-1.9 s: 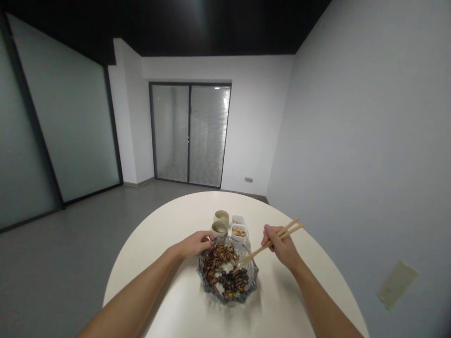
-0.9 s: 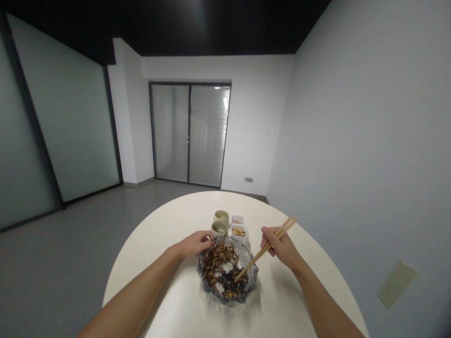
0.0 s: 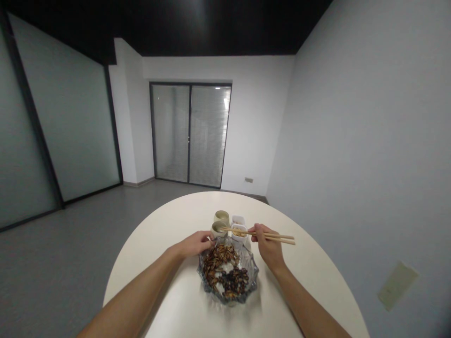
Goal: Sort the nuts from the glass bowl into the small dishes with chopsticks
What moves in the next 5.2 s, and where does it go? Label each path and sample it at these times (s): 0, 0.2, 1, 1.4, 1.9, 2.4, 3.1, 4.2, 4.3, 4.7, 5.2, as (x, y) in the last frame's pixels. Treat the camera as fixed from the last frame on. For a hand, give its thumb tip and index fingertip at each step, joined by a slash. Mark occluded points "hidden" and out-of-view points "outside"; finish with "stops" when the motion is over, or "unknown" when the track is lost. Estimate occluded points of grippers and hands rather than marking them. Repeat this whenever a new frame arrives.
pair of wooden chopsticks: (259, 235) (268, 234) (263, 248) (261, 248) (260, 250) (261, 250) (267, 239) (270, 236) (270, 241) (266, 252) (264, 249)
right hand: (255, 224)/(248, 233) (265, 221)/(256, 235) (256, 229)/(257, 249) (257, 230)/(255, 248) (257, 231)/(256, 250) (255, 233)/(255, 253) (264, 225)/(257, 240) (266, 223)/(257, 237) (270, 223)/(263, 243) (259, 230)/(261, 254) (259, 230)/(258, 251)

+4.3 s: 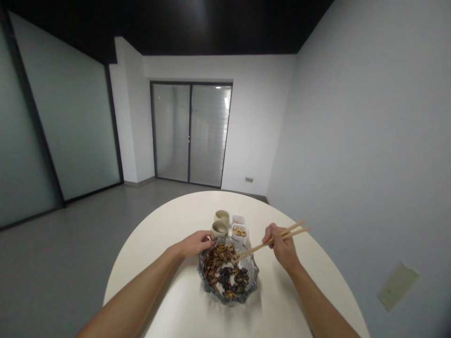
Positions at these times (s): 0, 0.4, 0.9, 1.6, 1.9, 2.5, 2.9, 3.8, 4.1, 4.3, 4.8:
pair of wooden chopsticks: (271, 241) (267, 252) (265, 249) (265, 246) (267, 240) (261, 236) (267, 236) (265, 243) (266, 244) (265, 246) (271, 236)
small brown nut: hidden hidden hidden (235, 273) (232, 259) (224, 227) hidden hidden hidden hidden hidden
right hand: (271, 223)/(264, 244) (260, 230)/(262, 255) (260, 230)/(259, 251) (258, 230)/(258, 249) (265, 224)/(260, 241) (258, 225)/(249, 233) (265, 223)/(256, 236) (260, 226)/(259, 246) (260, 228)/(258, 247) (260, 229)/(258, 248) (270, 222)/(261, 237)

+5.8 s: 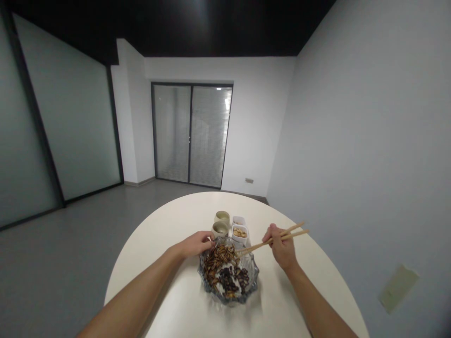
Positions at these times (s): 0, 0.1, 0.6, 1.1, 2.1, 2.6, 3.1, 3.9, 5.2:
pair of wooden chopsticks: (272, 240) (273, 241) (269, 244) (268, 243) (264, 219) (251, 214) (245, 217) stops
right hand: (271, 224)/(264, 242) (270, 224)/(264, 243) (260, 229)/(260, 249) (260, 229)/(260, 247) (259, 207)/(252, 218) (247, 204)/(242, 215) (240, 208)/(243, 221) (239, 210)/(242, 218) (239, 213)/(239, 217)

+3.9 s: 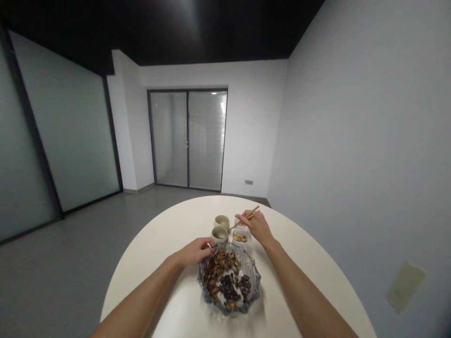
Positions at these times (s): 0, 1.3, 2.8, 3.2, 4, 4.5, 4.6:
pair of wooden chopsticks: (244, 219) (243, 221) (257, 211) (259, 214) (262, 238) (256, 256) (257, 256)
right hand: (236, 214)/(240, 222) (237, 218)/(238, 221) (251, 205)/(250, 207) (251, 208)/(251, 212) (256, 227)/(257, 233) (249, 249)/(250, 254) (250, 251)/(251, 255)

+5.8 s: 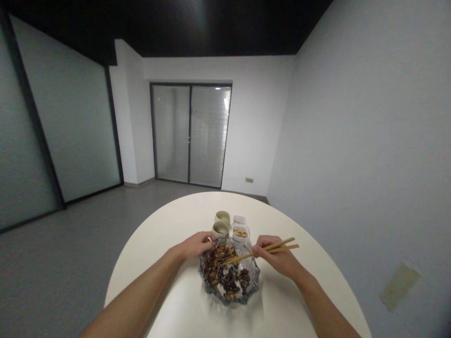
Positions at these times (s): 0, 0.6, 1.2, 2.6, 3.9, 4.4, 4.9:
right hand: (250, 246)/(256, 257) (252, 243)/(255, 258) (250, 247)/(256, 263) (254, 247)/(258, 263) (249, 250)/(251, 254) (252, 245)/(251, 247) (250, 251)/(250, 248)

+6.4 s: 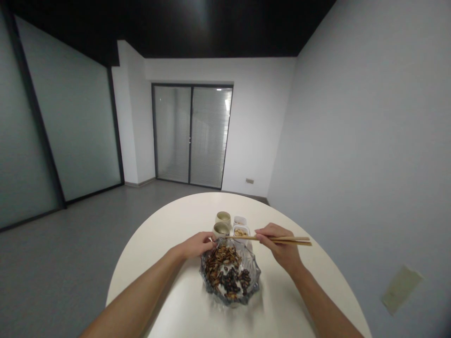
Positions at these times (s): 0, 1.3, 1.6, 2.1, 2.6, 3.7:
pair of wooden chopsticks: (267, 239) (261, 245) (258, 247) stops
right hand: (257, 234)/(255, 235) (254, 235)/(256, 243) (248, 244)/(250, 249) (250, 242)/(250, 244) (247, 246)/(246, 244) (249, 246)/(246, 239)

